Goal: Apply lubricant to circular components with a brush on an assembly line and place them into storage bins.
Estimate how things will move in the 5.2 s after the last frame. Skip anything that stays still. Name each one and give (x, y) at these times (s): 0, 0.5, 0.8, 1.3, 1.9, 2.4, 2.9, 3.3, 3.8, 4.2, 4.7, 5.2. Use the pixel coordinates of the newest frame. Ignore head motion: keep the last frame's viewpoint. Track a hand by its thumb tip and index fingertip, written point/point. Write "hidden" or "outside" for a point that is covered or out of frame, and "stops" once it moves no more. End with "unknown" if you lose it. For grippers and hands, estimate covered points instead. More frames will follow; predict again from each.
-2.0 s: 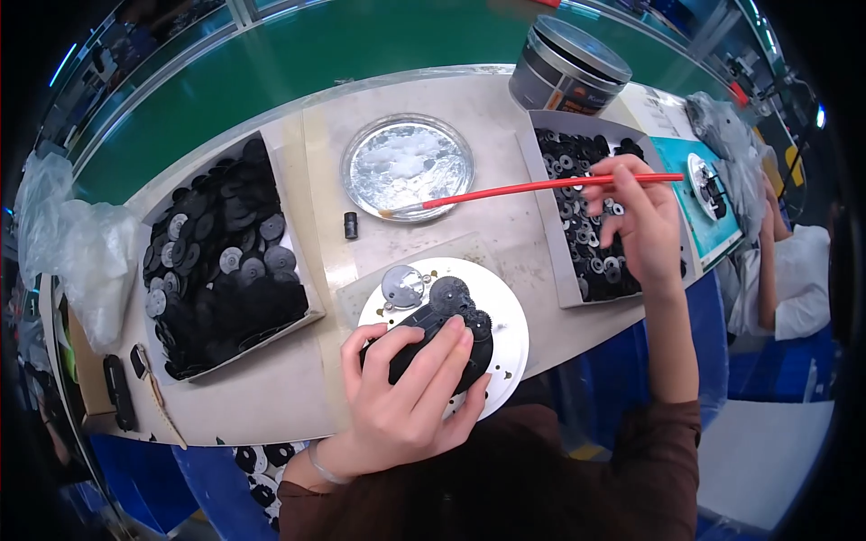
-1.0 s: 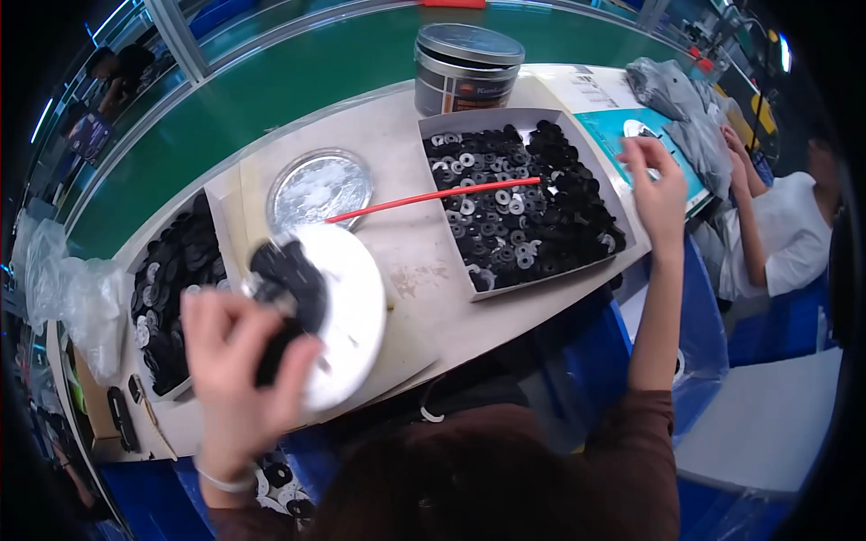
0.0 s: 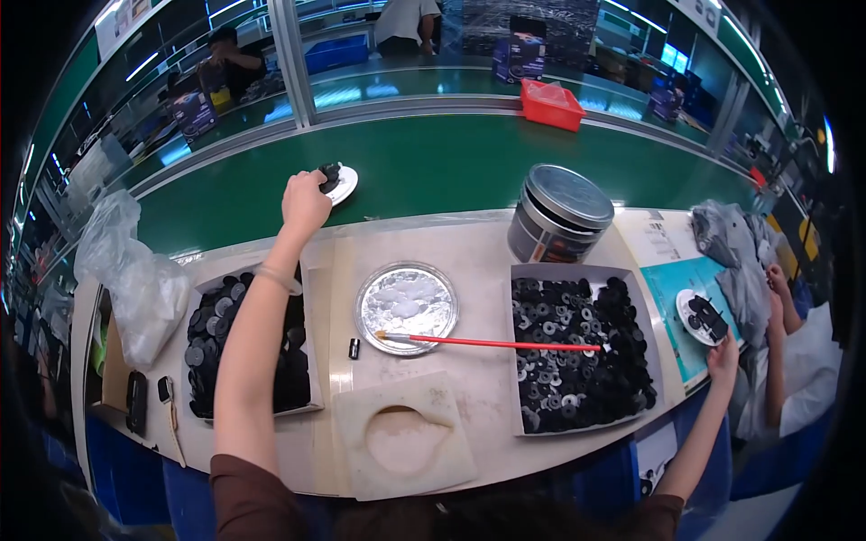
red-handled brush: (487, 344) (487, 344) (487, 344) (487, 344) (487, 344) (487, 344) (487, 344) (493, 322) (523, 275) (512, 340) (537, 292) (552, 378)
white disc with black gear assembly: (332, 185) (203, 266) stops
white disc with black gear assembly: (702, 316) (715, 374) (567, 398) (454, 420) (415, 429) (413, 436) (412, 433) (412, 433) (414, 440) stops
left hand: (315, 194)/(322, 183) (409, 307)/(423, 283) (520, 456)/(529, 410) (388, 456)/(426, 390) (387, 454)/(386, 443) (427, 470)/(408, 451) (426, 466)/(435, 430) (423, 466)/(427, 434) (428, 467)/(430, 435) (428, 468)/(430, 434) (428, 468)/(430, 435) (425, 469)/(424, 439)
right hand: (729, 325)/(719, 325) (728, 324)/(716, 314) (649, 372)/(615, 351) (526, 397)/(494, 387) (475, 425)/(479, 407) (461, 411)/(447, 389) (568, 349)/(565, 316) (561, 322)/(565, 305) (461, 294)/(464, 287) (464, 330)/(459, 323) (518, 290)/(515, 287) (572, 350)/(566, 363)

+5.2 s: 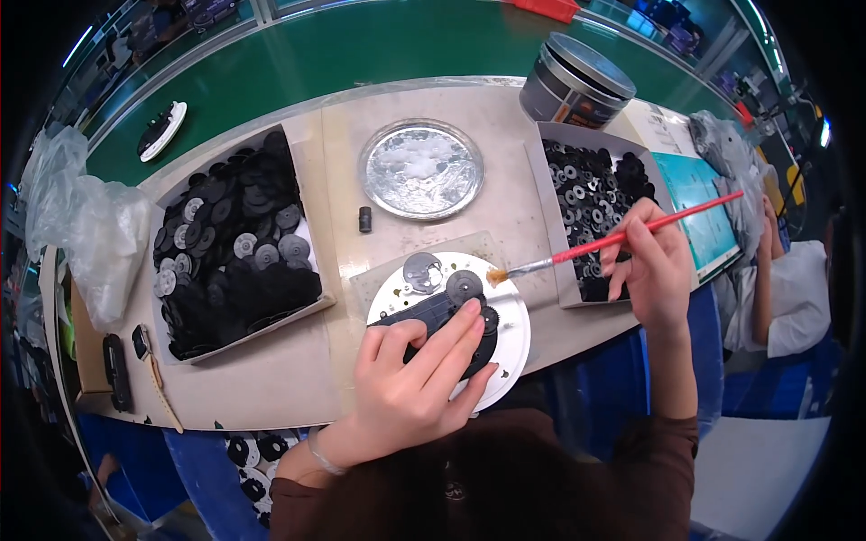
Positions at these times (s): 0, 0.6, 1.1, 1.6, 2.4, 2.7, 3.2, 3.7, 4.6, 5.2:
red-handled brush: (617, 238) (650, 361) (632, 351) (646, 303) (647, 353) (662, 318) (535, 189) (515, 198) (524, 207) (524, 207)
white disc with black gear assembly: (448, 331) (441, 337) (433, 339) (432, 340) (436, 338) (438, 337) (444, 325) (441, 320) (294, 80) (240, 93)
right hand: (633, 210)/(624, 224) (602, 354)/(614, 346) (598, 358)/(608, 344) (639, 308)/(634, 299) (620, 366)/(623, 351) (661, 327)/(660, 314) (594, 190)/(572, 181) (630, 228)/(626, 212) (723, 309)/(725, 300) (718, 253)/(724, 247)

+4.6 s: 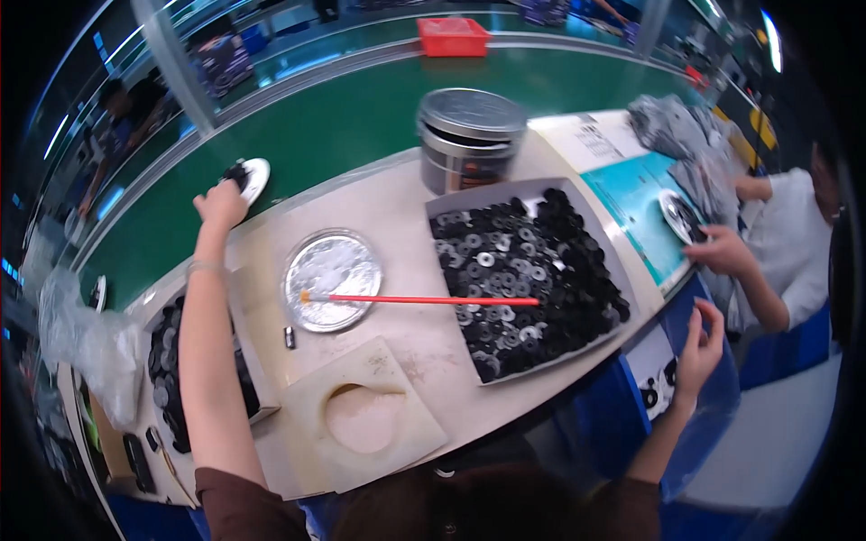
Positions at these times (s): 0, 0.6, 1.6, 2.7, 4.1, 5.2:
red-handled brush: (421, 300) (421, 300) (421, 300) (421, 300) (424, 274) (450, 273)
white disc with black gear assembly: (245, 183) (109, 328) stops
white disc with black gear assembly: (682, 218) (682, 218) (661, 210) (350, 436) (348, 438) (343, 434)
left hand: (231, 200)/(232, 194) (227, 258)/(231, 229) (224, 377)/(222, 356) (375, 447)/(348, 429) (389, 451)/(379, 413) (390, 450)/(382, 414)
right hand: (696, 312)/(697, 301) (682, 248)/(688, 238) (686, 220)/(678, 222) (422, 403)/(409, 368) (506, 286)/(502, 264) (367, 289)/(373, 282)

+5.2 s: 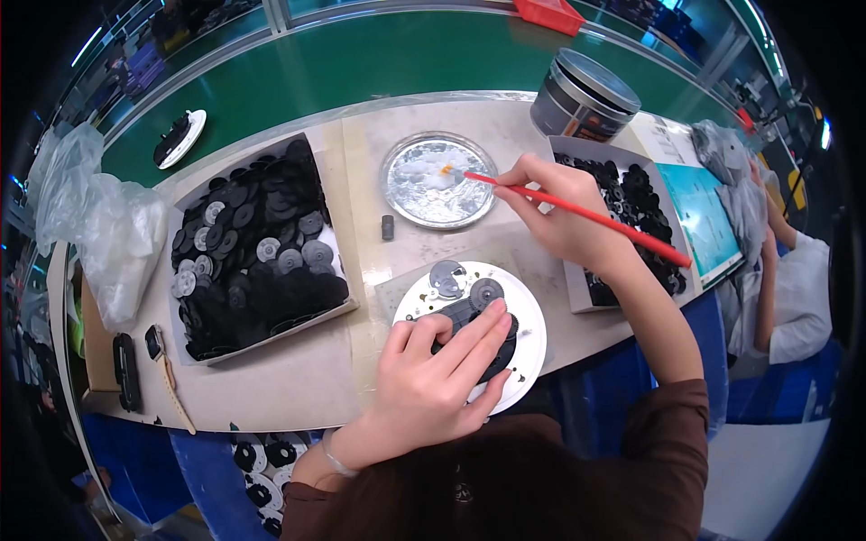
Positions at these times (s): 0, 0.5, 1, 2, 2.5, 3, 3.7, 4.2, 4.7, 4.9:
red-handled brush: (566, 206) (587, 171) (638, 193) (625, 245) (636, 360) (622, 368) (653, 304) (641, 356) (665, 271) (628, 203)
left hand: (489, 369)/(502, 323) (486, 370)/(502, 324) (484, 371)/(491, 327) (485, 372)/(489, 329) (479, 374)/(488, 336) unknown
right hand: (503, 193)/(511, 188) (610, 146)/(593, 163) (590, 188)/(586, 184) (620, 227)/(621, 238) (583, 352)/(598, 344) (576, 361)/(590, 350) (615, 310)/(623, 308) (595, 364)/(608, 352) (641, 276)/(646, 272) (588, 203)/(582, 195)

